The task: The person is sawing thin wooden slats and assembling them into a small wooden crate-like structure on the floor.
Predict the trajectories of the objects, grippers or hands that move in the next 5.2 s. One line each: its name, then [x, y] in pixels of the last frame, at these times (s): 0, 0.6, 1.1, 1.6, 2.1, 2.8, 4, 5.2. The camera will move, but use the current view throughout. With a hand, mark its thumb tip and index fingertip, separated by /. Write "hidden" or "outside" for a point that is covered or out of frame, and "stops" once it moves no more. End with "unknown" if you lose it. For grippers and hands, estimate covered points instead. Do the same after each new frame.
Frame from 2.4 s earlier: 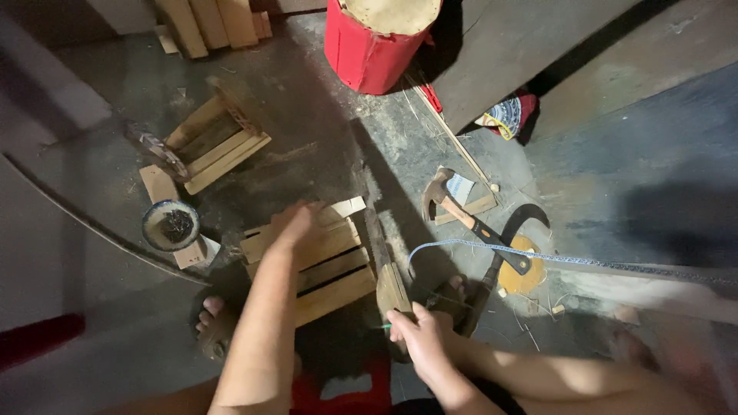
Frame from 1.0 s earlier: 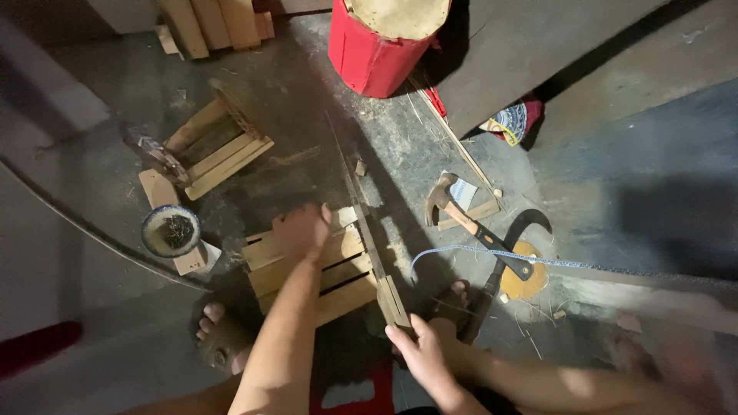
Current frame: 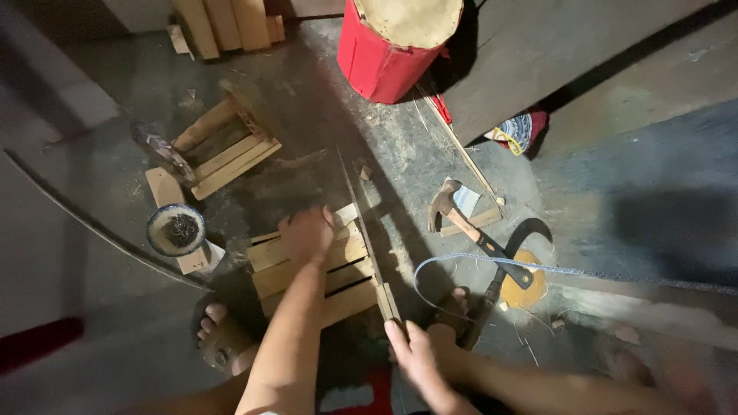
hand saw with wooden handle: [369, 251] [381, 269] [362, 212] [358, 195] [374, 252] [362, 207] [371, 243] [382, 244]
left hand: [324, 208]/[319, 224] [322, 214]/[325, 240] [323, 215]/[322, 233] [324, 215]/[324, 230] [325, 213]/[327, 230] [328, 216]/[320, 225] [321, 216]/[320, 225] [318, 239]/[311, 219]
right hand: [392, 325]/[397, 343] [408, 349]/[404, 357] [380, 284]/[383, 310] [375, 261]/[379, 284] [399, 329]/[396, 345] [382, 273]/[384, 295] [394, 318]/[394, 335] [399, 323]/[405, 324]

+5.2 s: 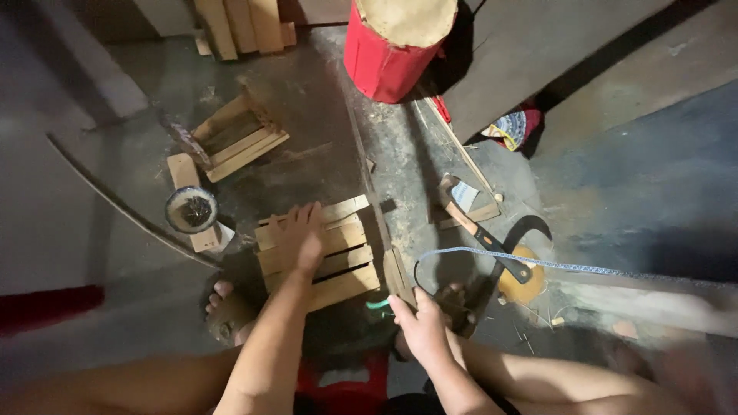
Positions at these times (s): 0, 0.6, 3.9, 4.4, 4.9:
hand saw with wooden handle: [379, 225] [375, 216] [380, 225] [361, 208] [357, 221]
thin pale wooden slat: [316, 218] [310, 222] [235, 197] [296, 201] [296, 206]
left hand: [322, 222]/[315, 205] [326, 231]/[291, 208] [97, 248]/[205, 283] [306, 185]/[299, 183] [323, 201]/[321, 195]
right hand: [394, 297]/[400, 302] [377, 295]/[398, 290] [345, 269]/[366, 269] [368, 290]/[377, 280] [371, 304]/[388, 288]

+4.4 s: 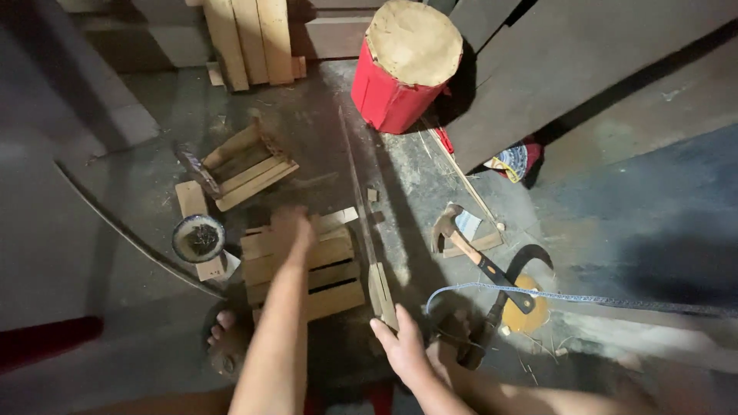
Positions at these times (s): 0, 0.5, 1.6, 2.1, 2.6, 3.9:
hand saw with wooden handle: [368, 236] [363, 249] [364, 258] [365, 279] [354, 239] [357, 230]
left hand: [314, 213]/[306, 210] [329, 229]/[327, 222] [312, 217]/[305, 224] [313, 216]/[301, 222] [306, 213]/[302, 223] [313, 213]/[302, 222]
right hand: [374, 321]/[383, 310] [377, 335]/[393, 317] [377, 345]/[398, 330] [377, 361]/[384, 356] [365, 304]/[370, 323] [371, 295]/[376, 315]

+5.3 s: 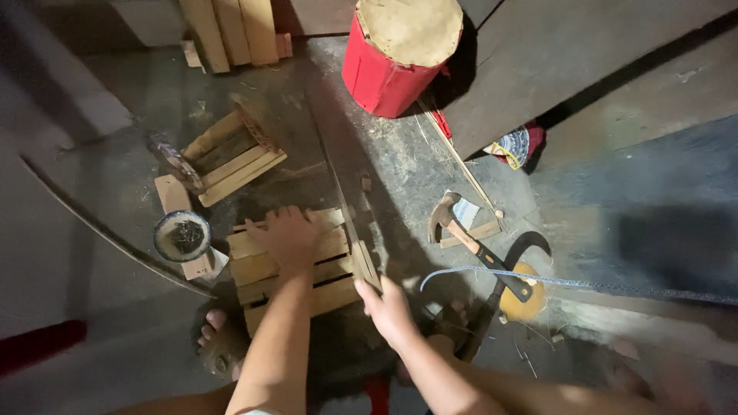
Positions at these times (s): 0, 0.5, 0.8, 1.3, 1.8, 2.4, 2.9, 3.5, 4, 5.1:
hand saw with wooden handle: [347, 219] [361, 261] [346, 209] [350, 217] [369, 276] [374, 288] [347, 209] [345, 202] [357, 242] [371, 275]
left hand: [307, 213]/[293, 217] [302, 209]/[294, 216] [303, 209]/[293, 218] [305, 214]/[299, 227] [306, 213]/[295, 219] [305, 209]/[304, 232] [305, 210]/[299, 221] [302, 215]/[305, 233] [304, 221]/[306, 236] [304, 213]/[302, 222]
right hand: [359, 283]/[359, 290] [384, 332]/[381, 344] [363, 266]/[360, 284] [368, 275]/[371, 300] [399, 348]/[389, 352] [406, 369]/[404, 372] [363, 265]/[360, 282] [357, 253]/[360, 277] [378, 302]/[383, 330] [392, 363]/[394, 351]

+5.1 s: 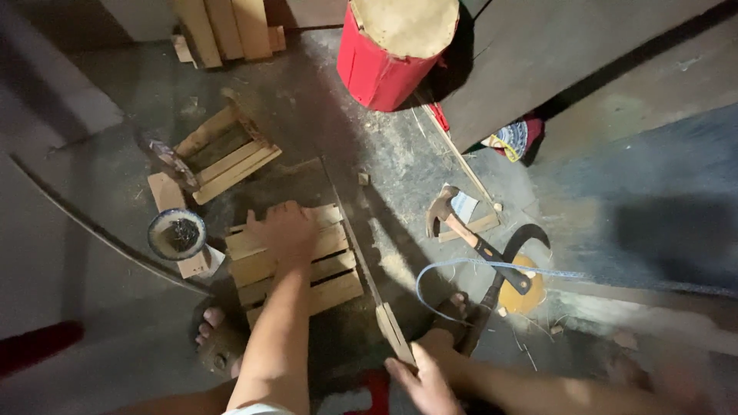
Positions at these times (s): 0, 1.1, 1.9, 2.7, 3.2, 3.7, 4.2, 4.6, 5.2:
hand saw with wooden handle: [367, 271] [341, 212] [355, 246] [348, 227] [341, 203] [362, 269] [367, 278] [340, 213] [337, 195]
right hand: [388, 359]/[391, 346] [359, 273]/[366, 272] [377, 324]/[386, 335] [365, 294]/[366, 314] [356, 259]/[362, 278] [383, 343]/[389, 359] [393, 362]/[391, 362] [354, 275]/[365, 296] [352, 252]/[375, 246]

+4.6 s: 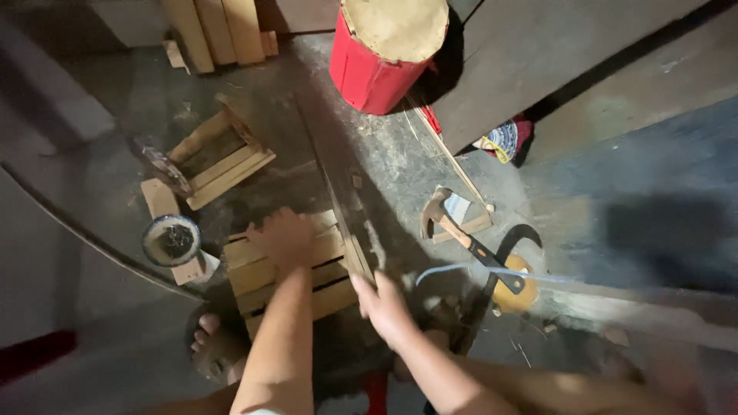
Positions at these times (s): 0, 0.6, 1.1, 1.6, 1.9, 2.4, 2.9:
hand saw with wooden handle: [339, 213] [336, 196] [386, 267] [375, 258] [371, 295] [367, 319] [358, 339]
thin pale wooden slat: [285, 235] [285, 232] [289, 232] [293, 225] [364, 223] [408, 258] [402, 275]
left hand: [299, 217]/[292, 226] [299, 216]/[291, 219] [296, 211]/[291, 217] [322, 217]/[313, 218] [379, 196]/[377, 217] [425, 225]/[430, 213] [416, 221]/[425, 223]
right hand: [354, 275]/[365, 296] [351, 252]/[374, 246] [411, 352]/[418, 366] [384, 342]/[400, 347] [362, 359]/[377, 348] [355, 368]/[367, 355] [355, 368]/[365, 355]

